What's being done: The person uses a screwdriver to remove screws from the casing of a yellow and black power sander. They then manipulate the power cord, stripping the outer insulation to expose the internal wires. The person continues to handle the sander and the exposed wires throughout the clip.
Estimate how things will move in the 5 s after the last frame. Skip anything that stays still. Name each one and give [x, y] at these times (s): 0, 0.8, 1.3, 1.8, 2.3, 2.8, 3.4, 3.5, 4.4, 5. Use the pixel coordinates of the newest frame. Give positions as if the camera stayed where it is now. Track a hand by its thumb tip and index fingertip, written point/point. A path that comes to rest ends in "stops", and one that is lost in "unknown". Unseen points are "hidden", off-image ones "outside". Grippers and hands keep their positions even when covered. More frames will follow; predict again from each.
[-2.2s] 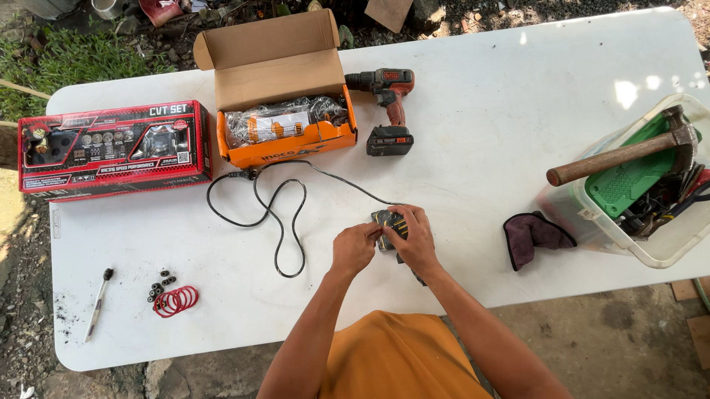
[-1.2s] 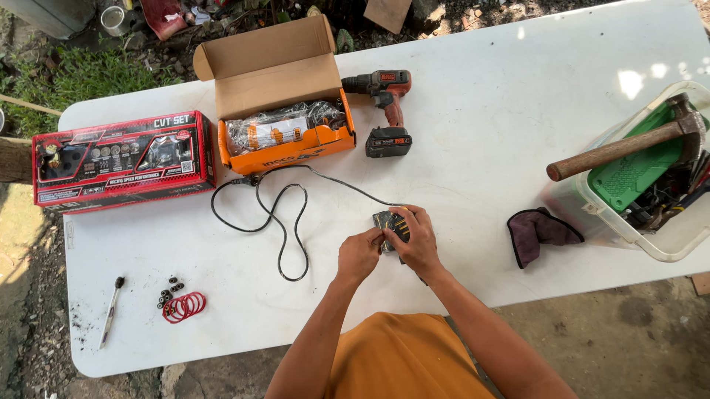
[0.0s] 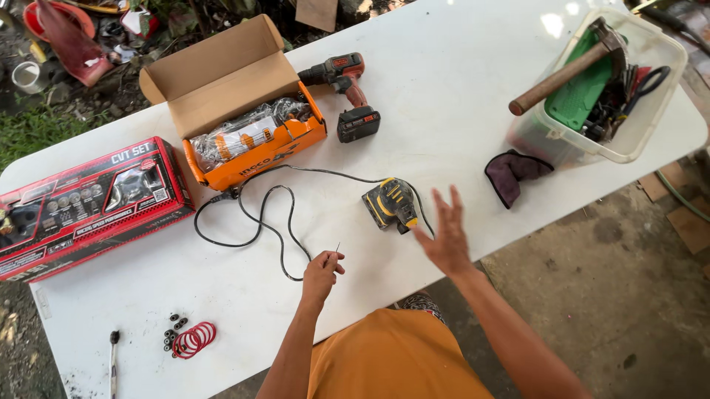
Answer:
yellow and black power sander: [392, 205] [392, 205] [390, 197] [391, 200] [414, 193] [474, 172] [420, 182] [421, 182] [443, 181] [436, 173]
small orange-handled screwdriver: [334, 256] [335, 274] [334, 279] [334, 273] [324, 276] [308, 282] stops
sander's black power cord: [273, 219] [273, 219] [273, 219] [273, 219] [274, 210] [293, 215] [342, 221] [343, 223] [350, 229] [342, 216]
left hand: [335, 255]/[344, 259] [339, 280]/[332, 268] [335, 291]/[325, 280] [328, 292]/[324, 284] [329, 293]/[318, 282] [385, 269]/[387, 252] [415, 246]/[394, 227] [420, 242]/[402, 233] [363, 245]/[367, 252] [383, 258]/[388, 254]
right hand: [415, 230]/[430, 198] [404, 229]/[413, 193] [396, 214]/[374, 185] [384, 209]/[387, 176] [438, 176]/[426, 181] [481, 175]/[451, 177] [445, 173]/[438, 178] [445, 173]/[440, 179] [440, 167]/[469, 169] [410, 223]/[405, 229]

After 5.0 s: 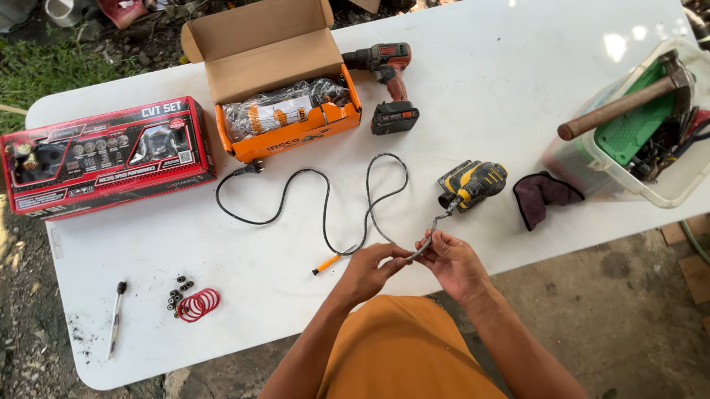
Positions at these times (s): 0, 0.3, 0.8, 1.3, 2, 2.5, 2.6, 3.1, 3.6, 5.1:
small orange-handled screwdriver: [330, 262] [330, 262] [313, 263] [283, 267] [443, 205] [437, 213] [435, 215] [448, 220] [441, 205] hidden
sander's black power cord: [368, 211] [357, 218] [354, 219] [358, 251] [335, 270] [328, 258] [325, 258] [324, 249] [328, 249] [330, 261]
left hand: [405, 263]/[410, 259] [386, 258]/[389, 251] [310, 271]/[317, 262] [291, 266]/[290, 265] [461, 204]/[456, 219] [432, 211]/[430, 207] [423, 219]/[428, 213] [420, 230]/[430, 222] [420, 226]/[431, 217] [435, 229]/[448, 218]
right hand: [438, 233]/[431, 237] [457, 231]/[448, 231] [471, 243]/[450, 235] [483, 249]/[475, 233] [470, 240]/[455, 229] [459, 236]/[443, 221] [462, 232]/[444, 218] [460, 227]/[443, 212] stops

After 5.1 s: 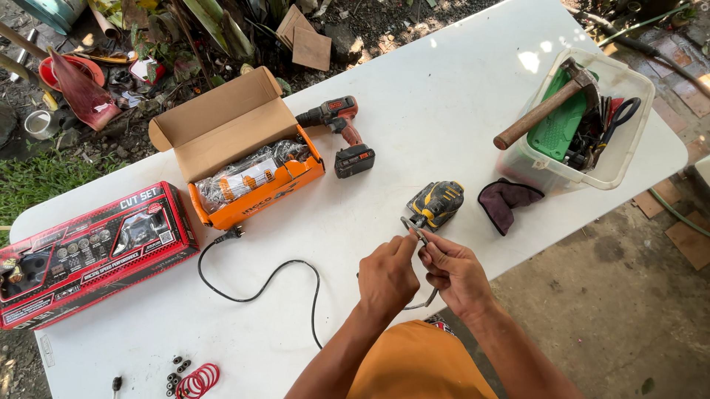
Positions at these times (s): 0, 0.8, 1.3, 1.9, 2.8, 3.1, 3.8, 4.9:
sander's black power cord: [315, 305] [317, 305] [316, 305] [316, 308] [318, 309] [322, 310] [336, 312] [341, 308]
left hand: [404, 252]/[412, 239] [410, 248]/[414, 246] [405, 247]/[413, 240] [413, 249]/[421, 245] [411, 258]/[416, 254] [412, 247]/[420, 245] [427, 243]/[427, 240] [420, 228]/[424, 234]
right hand: [431, 244]/[414, 232] [432, 249]/[415, 235] [430, 254]/[415, 237] [429, 253]/[416, 234] [425, 255]/[414, 236] [427, 249]/[413, 231] [437, 234]/[418, 222] [434, 230]/[416, 216]

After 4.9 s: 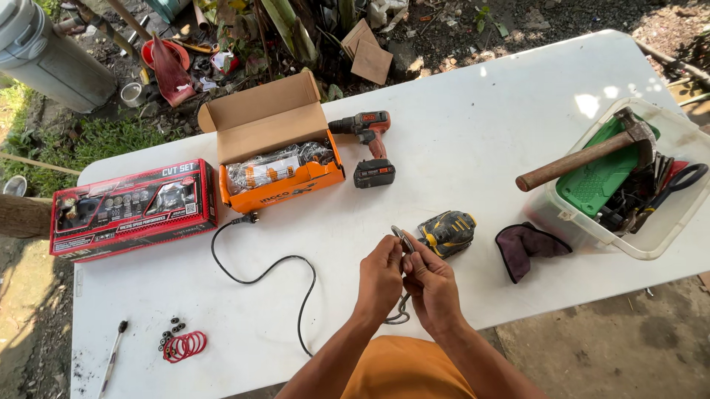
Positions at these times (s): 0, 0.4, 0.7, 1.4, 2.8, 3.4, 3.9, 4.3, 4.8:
small orange-handled screwdriver: hidden hidden hidden hidden [382, 242] [415, 267] [421, 273] stops
left hand: [402, 250]/[405, 256] [403, 257]/[410, 258] [399, 253]/[410, 256] [387, 266]/[396, 269] [402, 243]/[403, 257] [408, 274]/[405, 275] [410, 281]/[410, 282] stops
right hand: [416, 255]/[404, 236] [417, 256]/[405, 237] [419, 257]/[405, 239] [437, 252]/[428, 262] [423, 277]/[411, 270] [441, 274]/[415, 253] [443, 284]/[414, 257] [445, 284]/[416, 257] [446, 268]/[427, 258]

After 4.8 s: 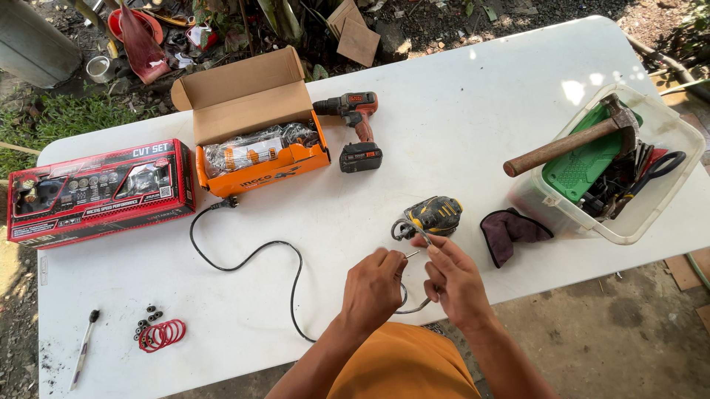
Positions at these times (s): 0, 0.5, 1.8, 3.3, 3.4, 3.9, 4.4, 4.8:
small orange-handled screwdriver: [409, 255] [414, 247] [417, 259] [416, 260] [412, 256] [411, 256] [421, 265] [410, 266]
left hand: [403, 263]/[401, 261] [411, 256]/[409, 254] [399, 270]/[407, 259] [395, 274]/[404, 258] [397, 275]/[404, 258] [397, 276]/[403, 260] [397, 279]/[406, 262] [381, 250]/[385, 240]

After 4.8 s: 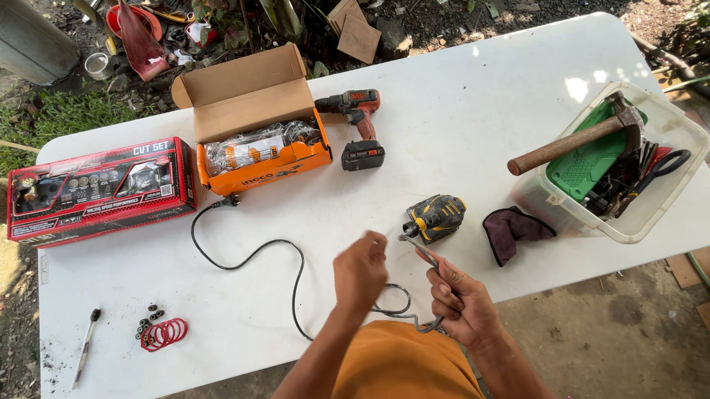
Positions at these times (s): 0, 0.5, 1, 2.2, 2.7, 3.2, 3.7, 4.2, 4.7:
small orange-handled screwdriver: [414, 267] [402, 267] [390, 268] hidden hidden hidden hidden [306, 290] [337, 293]
sander's black power cord: [295, 290] [295, 287] [323, 285] [306, 264] [276, 278] [267, 275] [263, 279] [272, 275] [268, 284]
left hand: [385, 251]/[388, 241] [400, 229]/[402, 231] [398, 221]/[384, 206] [331, 280]/[334, 281] [308, 309]/[323, 290] [297, 306]/[310, 294] [294, 305]/[305, 278] [315, 295]/[328, 281] [366, 270]/[372, 273]
right hand: [446, 262]/[422, 254] [448, 266]/[437, 276] [449, 285]/[432, 285] [378, 298]/[362, 281] [349, 303]/[343, 274] [339, 306]/[341, 276] [334, 302]/[340, 277] [362, 302]/[354, 286] [394, 304]/[378, 315]

